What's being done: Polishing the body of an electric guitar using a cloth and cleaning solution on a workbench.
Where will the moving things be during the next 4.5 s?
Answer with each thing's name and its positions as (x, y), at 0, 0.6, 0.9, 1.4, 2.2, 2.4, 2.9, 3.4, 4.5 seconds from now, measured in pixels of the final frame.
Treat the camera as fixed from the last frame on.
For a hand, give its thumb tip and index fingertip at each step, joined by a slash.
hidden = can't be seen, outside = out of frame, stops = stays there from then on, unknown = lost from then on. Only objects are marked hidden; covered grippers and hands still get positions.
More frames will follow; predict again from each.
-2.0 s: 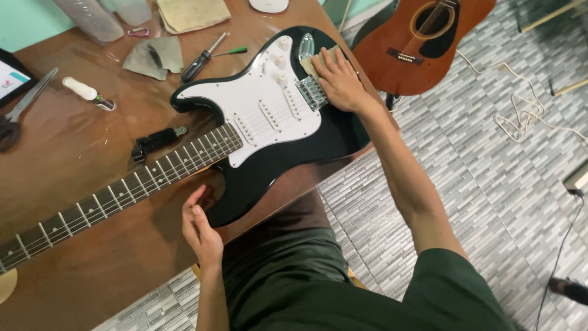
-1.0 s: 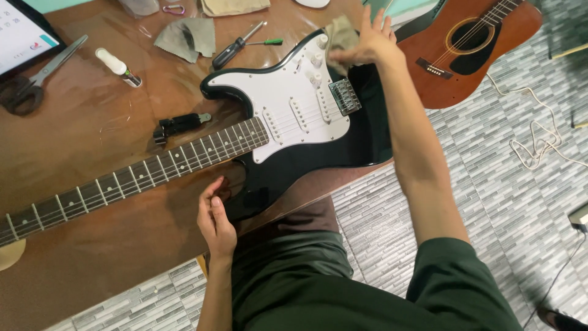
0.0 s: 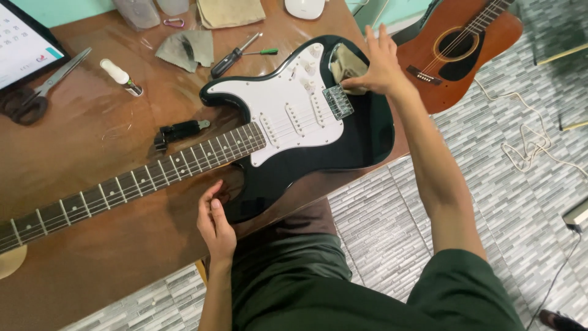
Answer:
small beige polishing cloth: (348, 67) (356, 89) (333, 71) (322, 71) (317, 79) (328, 74) (326, 76) (303, 52) (235, 89)
right hand: (343, 83)/(369, 27) (357, 109)/(354, 95) (354, 79)/(337, 68) (337, 69)/(338, 46) (334, 70)/(324, 63) (338, 75)/(327, 69) (339, 73)/(320, 70) (317, 22)/(308, 27) (234, 70)/(235, 83)

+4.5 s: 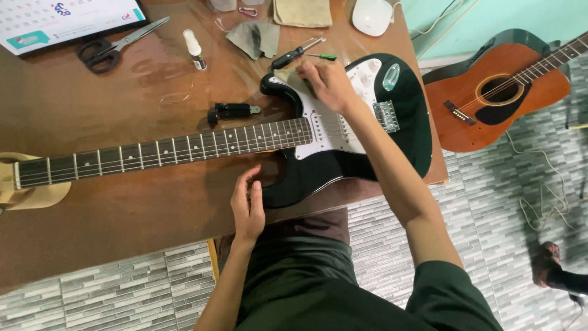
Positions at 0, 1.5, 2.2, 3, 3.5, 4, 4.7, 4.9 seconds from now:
small beige polishing cloth: (297, 79) (290, 97) (303, 66) (300, 106) (309, 100) (293, 113) (268, 85) (281, 78)
right hand: (303, 62)/(296, 74) (300, 105)/(296, 102) (312, 58)/(311, 66) (304, 105)/(302, 99) (307, 100)/(301, 97) (300, 111)/(296, 111) (265, 73)/(262, 78) (283, 67)/(280, 72)

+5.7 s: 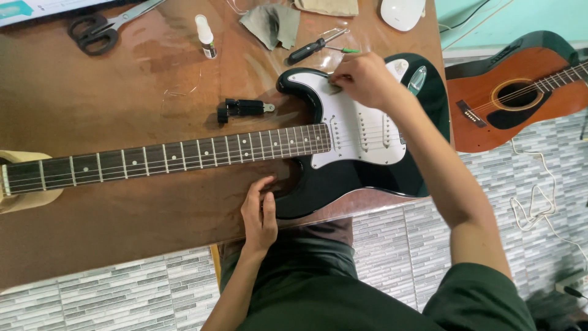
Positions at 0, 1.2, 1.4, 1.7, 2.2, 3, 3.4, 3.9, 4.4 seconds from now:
small beige polishing cloth: (333, 86) (314, 114) (318, 118) (306, 166) (272, 203) (323, 169) (409, 149) (429, 151) (411, 152)
left hand: (268, 195)/(272, 179) (266, 194)/(270, 179) (263, 197)/(270, 179) (253, 198)/(262, 187) (254, 212)/(258, 205) stops
right hand: (336, 78)/(334, 82) (317, 117)/(320, 119) (321, 121)/(320, 119) (315, 168)/(310, 165) (274, 221)/(263, 220) (323, 179)/(324, 179) (407, 160)/(403, 154) (425, 157)/(422, 154) (416, 157)/(411, 153)

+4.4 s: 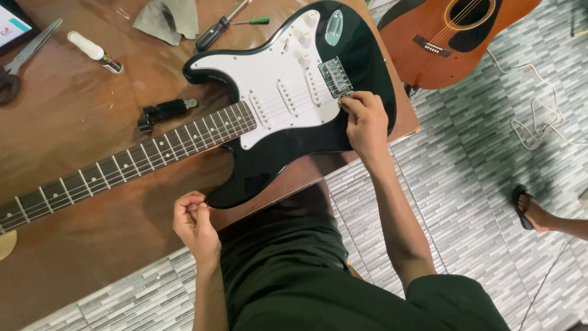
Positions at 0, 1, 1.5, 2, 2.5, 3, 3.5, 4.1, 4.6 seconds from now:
small beige polishing cloth: (345, 101) (333, 125) (370, 93) (349, 98) (349, 98) (351, 98) (345, 102) (265, 152) (240, 160)
right hand: (352, 105)/(345, 102) (343, 122)/(342, 115) (369, 100)/(366, 96) (357, 104)/(349, 100) (355, 104)/(345, 105) (351, 101)/(342, 100) (347, 103)/(339, 105) (284, 153)/(277, 143) (258, 161)/(248, 155)

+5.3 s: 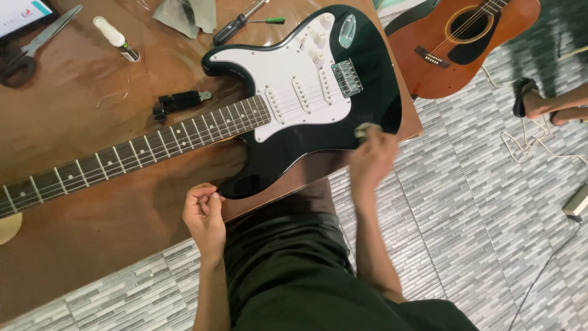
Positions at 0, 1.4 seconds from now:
small beige polishing cloth: (366, 131) (263, 53)
right hand: (364, 143)/(360, 134) (265, 52)/(264, 52)

